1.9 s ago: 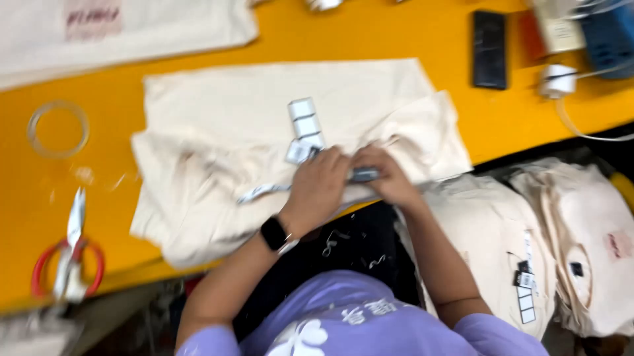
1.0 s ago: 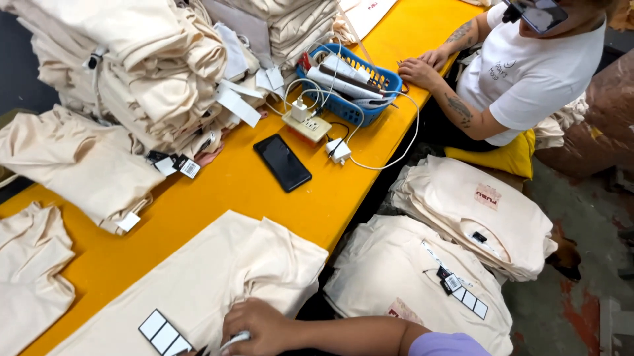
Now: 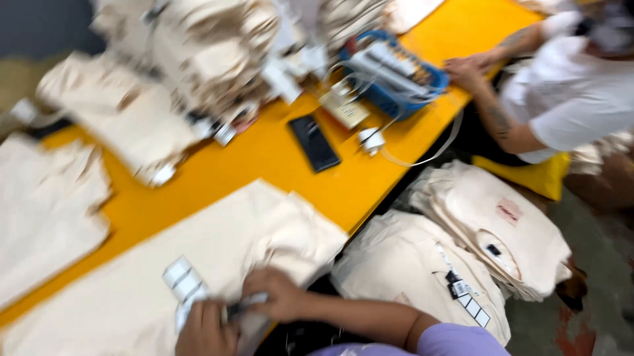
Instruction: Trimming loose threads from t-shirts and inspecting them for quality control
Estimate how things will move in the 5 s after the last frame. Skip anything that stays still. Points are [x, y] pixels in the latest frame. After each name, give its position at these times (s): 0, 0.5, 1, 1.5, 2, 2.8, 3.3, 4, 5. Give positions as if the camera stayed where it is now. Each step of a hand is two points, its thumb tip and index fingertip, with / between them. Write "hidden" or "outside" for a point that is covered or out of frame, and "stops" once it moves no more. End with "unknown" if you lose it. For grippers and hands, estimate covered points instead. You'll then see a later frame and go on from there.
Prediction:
cream FUBU t-shirt with hang tags: [183, 287] [172, 322] [178, 318] [177, 318] [177, 314] [175, 314] [176, 315] [155, 330] [180, 326]
black thread snips: [234, 310] outside [238, 311] [218, 307] [227, 317] [224, 317] [225, 321] [228, 344] [174, 267]
left hand: [231, 324]/[223, 304] outside [220, 327]/[230, 311] [207, 322]/[216, 306] [230, 323]/[221, 315] [218, 325]/[219, 314] [232, 330]/[222, 317] [248, 344]/[234, 337] [153, 272]/[154, 273]
right hand: [243, 307]/[239, 298] [237, 321]/[235, 314] [241, 315]/[245, 309] [241, 314]/[246, 310] [243, 311]/[248, 305] [244, 312]/[248, 303] [240, 319]/[242, 312] [264, 318]/[248, 314] [262, 299]/[246, 298]

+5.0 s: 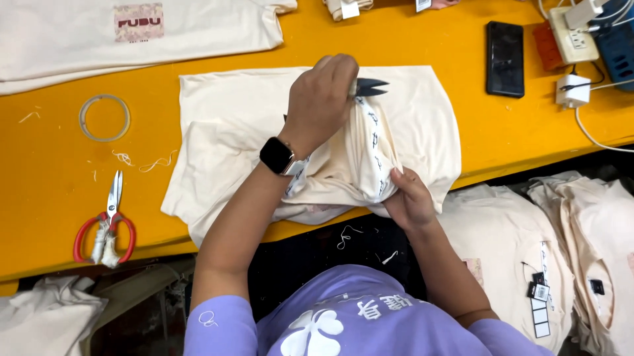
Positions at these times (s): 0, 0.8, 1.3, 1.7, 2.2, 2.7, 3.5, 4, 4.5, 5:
cream FUBU t-shirt with hang tags: [327, 148] [313, 149] [307, 142] [308, 141] [313, 141] [305, 149] [324, 182] [341, 139] [330, 142] [330, 150]
black thread snips: [365, 87] [289, 173] [321, 194] [256, 219] [203, 173] [162, 175] [149, 211] [211, 28] [148, 118] [148, 118]
left hand: [343, 83]/[349, 82] [289, 178]/[282, 177] [322, 203]/[321, 185] [282, 216]/[271, 206] [226, 172]/[233, 175] [178, 160]/[183, 167] [141, 180]/[134, 171] [238, 45]/[212, 23] [277, 93]/[274, 98] [382, 68]/[371, 55]
right hand: [392, 172]/[377, 165] [394, 149]/[404, 156] [332, 158]/[323, 155] [291, 172]/[283, 167] [286, 185]/[276, 182] [317, 185]/[320, 186] [434, 254]/[412, 220] [510, 79]/[517, 66] [473, 77]/[479, 71] [463, 85]/[469, 78]

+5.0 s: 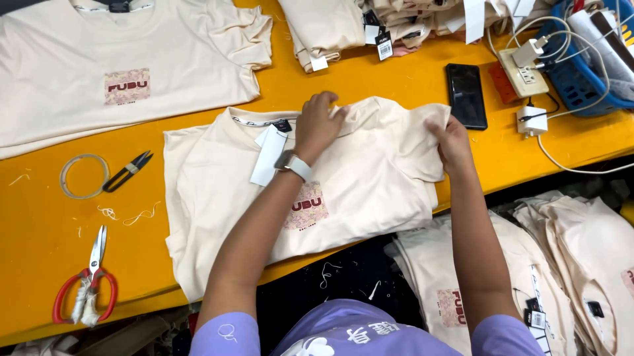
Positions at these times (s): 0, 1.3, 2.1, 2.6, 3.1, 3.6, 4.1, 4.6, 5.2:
cream FUBU t-shirt with hang tags: [307, 188] [296, 186] [286, 188] [284, 187] [285, 186] [279, 184] [281, 190] [278, 186] [280, 184]
left hand: [347, 110]/[337, 99] [300, 204]/[290, 163] [340, 242]/[339, 241] [287, 239]/[290, 222] [251, 229]/[250, 195] [253, 240]/[240, 204] [278, 256]/[267, 229] [276, 238]/[274, 222] [277, 242]/[279, 228]
right hand: [425, 120]/[431, 114] [346, 181]/[332, 160] [354, 241]/[362, 240] [407, 218]/[396, 221] [409, 205]/[393, 193] [399, 202]/[364, 187] [405, 204]/[393, 230] [368, 234]/[342, 197] [362, 237]/[340, 197]

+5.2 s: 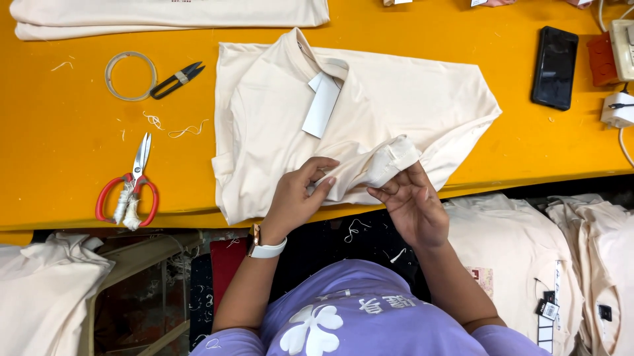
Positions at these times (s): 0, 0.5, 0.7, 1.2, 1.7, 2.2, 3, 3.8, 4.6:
cream FUBU t-shirt with hang tags: [347, 121] [347, 120] [346, 121] [346, 118] [345, 120] [345, 120] [346, 122] [369, 131] [330, 108]
left hand: [331, 181]/[336, 167] [332, 188]/[338, 169] [317, 190]/[316, 163] [358, 182]/[357, 167] [375, 174]/[373, 180] [371, 173]/[371, 180] [347, 143]/[356, 143] [226, 90]/[236, 81] [162, 74]/[159, 83]
right hand: [426, 192]/[405, 147] [422, 193]/[405, 153] [423, 181]/[418, 163] [376, 187]/[397, 152] [381, 189]/[388, 169] [381, 187]/[387, 167] [446, 191]/[433, 155] [553, 137]/[599, 132] [361, 59]/outside

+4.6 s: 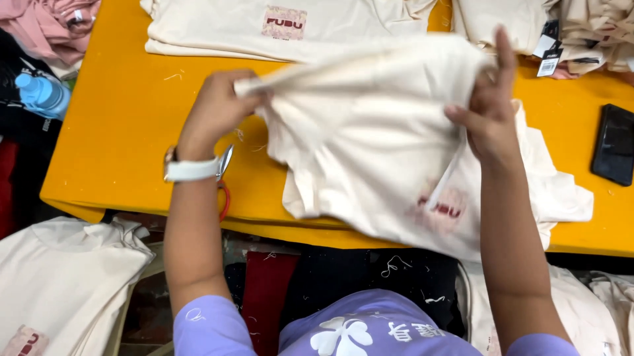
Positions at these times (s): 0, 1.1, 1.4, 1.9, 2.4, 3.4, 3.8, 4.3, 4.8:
cream FUBU t-shirt with hang tags: [406, 148] [440, 162] [437, 166] [438, 165] [440, 168] [437, 170] [437, 172] [446, 174] [460, 174]
left hand: [265, 97]/[260, 103] [421, 127]/[418, 120] [401, 123]/[404, 122] [364, 213]/[382, 192] [337, 200]/[340, 181] [344, 215]/[357, 196] [377, 231]/[367, 204] [371, 221]/[373, 206] [433, 219]/[439, 168]
right hand: [444, 110]/[504, 31] [411, 224]/[402, 202] [426, 226]/[422, 226] [408, 211]/[428, 188] [468, 202]/[458, 190] [484, 204]/[446, 181] [502, 213]/[463, 178] [481, 229]/[438, 181] [463, 195]/[457, 175]

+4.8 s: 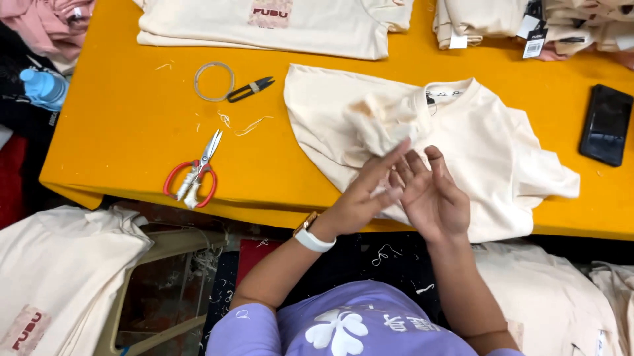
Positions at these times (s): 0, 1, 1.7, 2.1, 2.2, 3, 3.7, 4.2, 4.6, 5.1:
black thread snips: [251, 89] [321, 174] [323, 168] [351, 175] [354, 169] [346, 165] [343, 175] [339, 172] [336, 165] [329, 163]
left hand: [403, 192]/[407, 142] [348, 161]/[352, 153] [332, 167]/[329, 165] [357, 172]/[366, 165] [351, 169]/[364, 163] [350, 176]/[341, 156] [362, 182]/[361, 157] [357, 177]/[355, 169] [348, 167]/[345, 165] [349, 180]/[332, 151]
right hand: [437, 171]/[431, 152] [378, 171]/[392, 143] [368, 174]/[378, 148] [365, 181]/[376, 155] [364, 182]/[374, 155] [374, 183]/[381, 157] [371, 185]/[380, 156] [370, 187]/[382, 161] [368, 188]/[381, 162] [367, 186]/[377, 158]

